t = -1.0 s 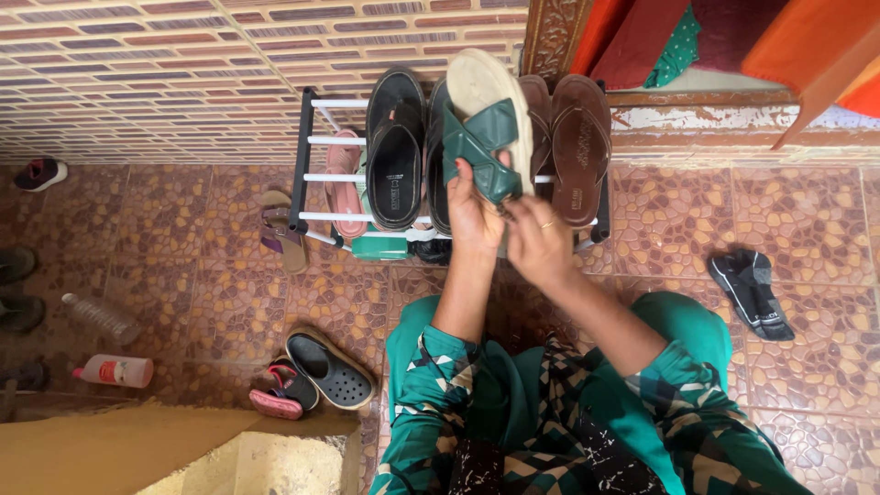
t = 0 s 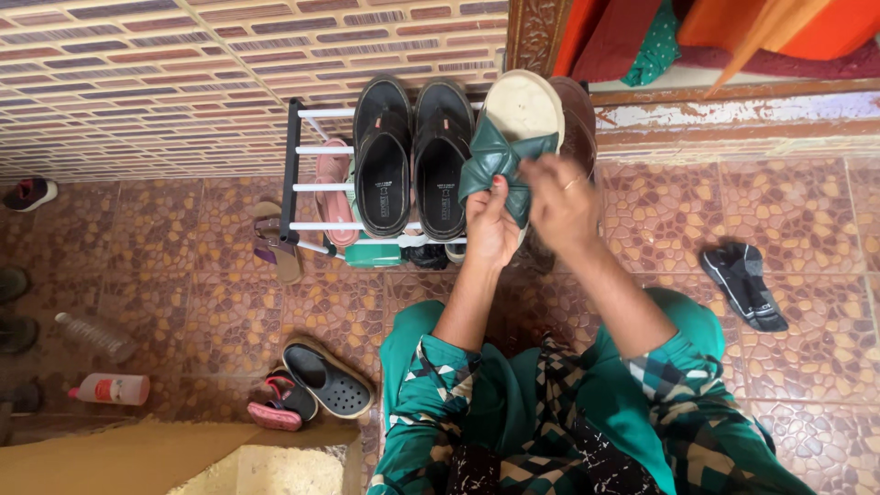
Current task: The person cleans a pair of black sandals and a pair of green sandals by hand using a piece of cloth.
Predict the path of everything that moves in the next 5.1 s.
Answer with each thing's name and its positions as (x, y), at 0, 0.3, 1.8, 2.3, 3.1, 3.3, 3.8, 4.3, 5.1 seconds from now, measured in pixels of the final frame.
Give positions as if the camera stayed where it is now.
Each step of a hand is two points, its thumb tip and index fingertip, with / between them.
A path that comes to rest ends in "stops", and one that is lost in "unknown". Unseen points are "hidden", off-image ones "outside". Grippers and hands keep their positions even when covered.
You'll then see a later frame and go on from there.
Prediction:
green sandal with cream sole: (514, 154) (516, 157) (501, 203) (475, 193) (501, 183) (494, 179) (505, 181) (495, 196) (480, 196)
brown patterned cloth: (542, 247) (542, 249) (557, 233) (488, 254) (550, 224) (499, 260) (500, 282) (581, 224) (552, 237)
left hand: (500, 178)/(514, 168) (510, 183)/(519, 180) (542, 221)/(548, 178) (519, 200)/(523, 166) (526, 199)/(525, 171) (517, 210)/(515, 183) (551, 191)/(549, 167) (545, 206)/(541, 185) (527, 185)/(523, 175)
right hand: (549, 169)/(537, 157) (547, 166)/(540, 154) (550, 159)/(546, 150) (500, 256)/(478, 245) (559, 177)/(551, 166) (507, 237)/(498, 236) (495, 229)/(484, 216) (623, 148)/(626, 137) (565, 180)/(551, 171)

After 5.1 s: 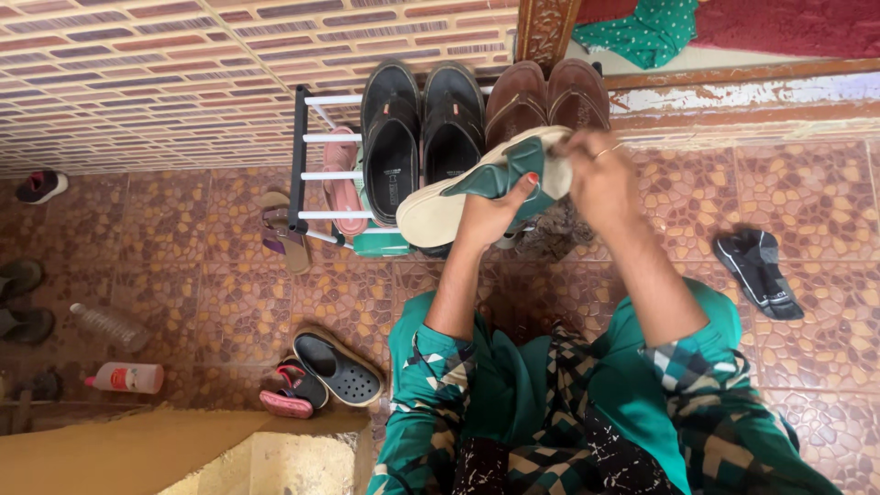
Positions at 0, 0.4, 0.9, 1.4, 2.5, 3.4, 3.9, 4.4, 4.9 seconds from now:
green sandal with cream sole: (484, 186) (483, 183) (485, 182) (483, 174) (511, 171) (322, 142) (333, 154) stops
brown patterned cloth: (557, 227) (551, 229) (548, 225) (547, 224) (558, 221) (528, 227) (519, 222) (521, 227) (534, 251)
left hand: (532, 174)/(528, 163) (533, 170)/(528, 164) (534, 170)/(530, 163) (523, 165)/(522, 159) (545, 164)/(543, 158) (328, 113)/(330, 122) (343, 106)/(336, 117) (403, 159)/(388, 152) (533, 228)/(527, 212)
right hand: (571, 169)/(557, 159) (570, 171)/(555, 166) (571, 184)/(555, 178) (573, 175)/(559, 172) (583, 163)/(570, 153) (525, 157)/(526, 146) (513, 158)/(513, 145) (520, 166)/(518, 153) (546, 218)/(555, 193)

